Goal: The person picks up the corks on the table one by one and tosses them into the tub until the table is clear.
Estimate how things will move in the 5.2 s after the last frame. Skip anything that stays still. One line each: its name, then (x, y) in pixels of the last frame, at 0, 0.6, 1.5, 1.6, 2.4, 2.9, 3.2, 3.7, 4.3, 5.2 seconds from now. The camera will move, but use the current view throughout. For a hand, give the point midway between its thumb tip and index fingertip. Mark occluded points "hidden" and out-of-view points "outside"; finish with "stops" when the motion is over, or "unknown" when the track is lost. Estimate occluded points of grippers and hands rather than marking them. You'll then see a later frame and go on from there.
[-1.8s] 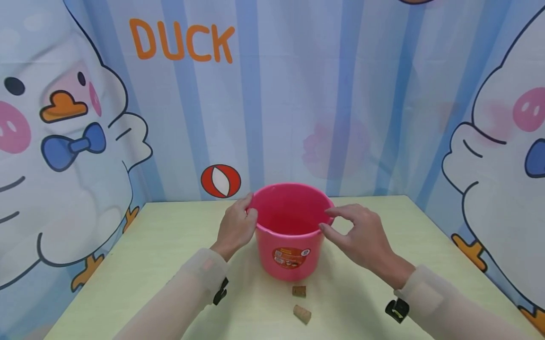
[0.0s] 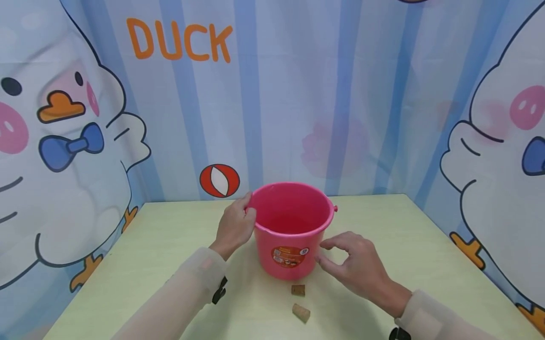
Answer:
light tan cork: (301, 313) (301, 313) (301, 313) (301, 313) (301, 313) (301, 313) (301, 313) (301, 313) (298, 311) (299, 296)
right hand: (314, 244) (310, 255) (304, 268) (303, 269) (293, 287) (293, 293) (291, 295) (296, 300) (296, 306) (294, 291)

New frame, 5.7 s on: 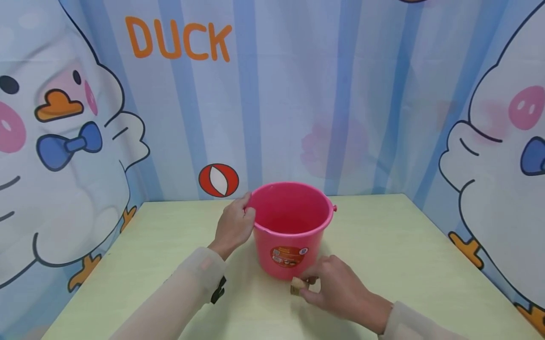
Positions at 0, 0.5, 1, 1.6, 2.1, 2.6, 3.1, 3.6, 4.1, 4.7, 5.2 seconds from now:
light tan cork: (299, 283) (299, 274) (302, 262) (304, 252) (306, 241) (307, 229) (308, 221) (304, 215) (301, 212) (302, 213) hidden
right hand: (294, 278) (293, 269) (296, 259) (298, 249) (301, 237) (303, 230) (304, 221) (302, 216) stops

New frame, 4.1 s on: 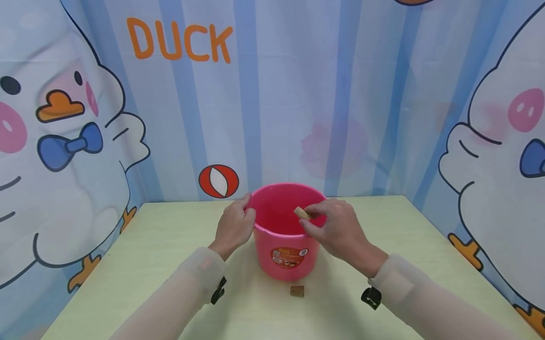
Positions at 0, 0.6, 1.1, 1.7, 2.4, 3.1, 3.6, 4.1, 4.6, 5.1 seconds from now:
right hand: (299, 215) (299, 216) (302, 214) (304, 216) (309, 228) (309, 237) (307, 247) (305, 258) (301, 267) (296, 271)

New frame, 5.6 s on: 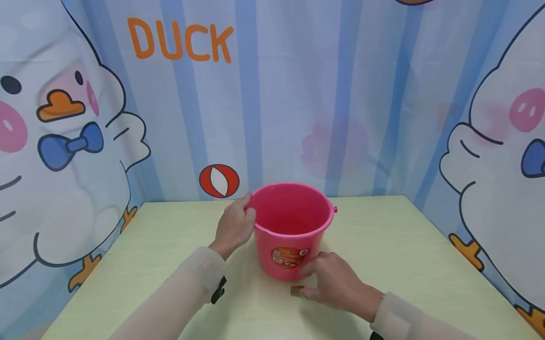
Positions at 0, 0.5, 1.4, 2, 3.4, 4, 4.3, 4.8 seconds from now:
dark brown cork: (297, 291) (297, 291) (297, 291) (298, 290) (298, 287) (301, 280) (303, 276) (300, 271)

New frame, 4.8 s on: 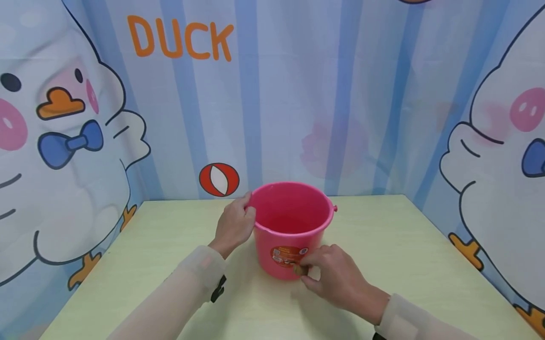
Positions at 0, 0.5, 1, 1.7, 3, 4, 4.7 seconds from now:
dark brown cork: (300, 270) (300, 265) (303, 258) (305, 249) (305, 221) (300, 214) hidden
right hand: (295, 267) (294, 262) (296, 257) (298, 247) (301, 221) (295, 216) (297, 214)

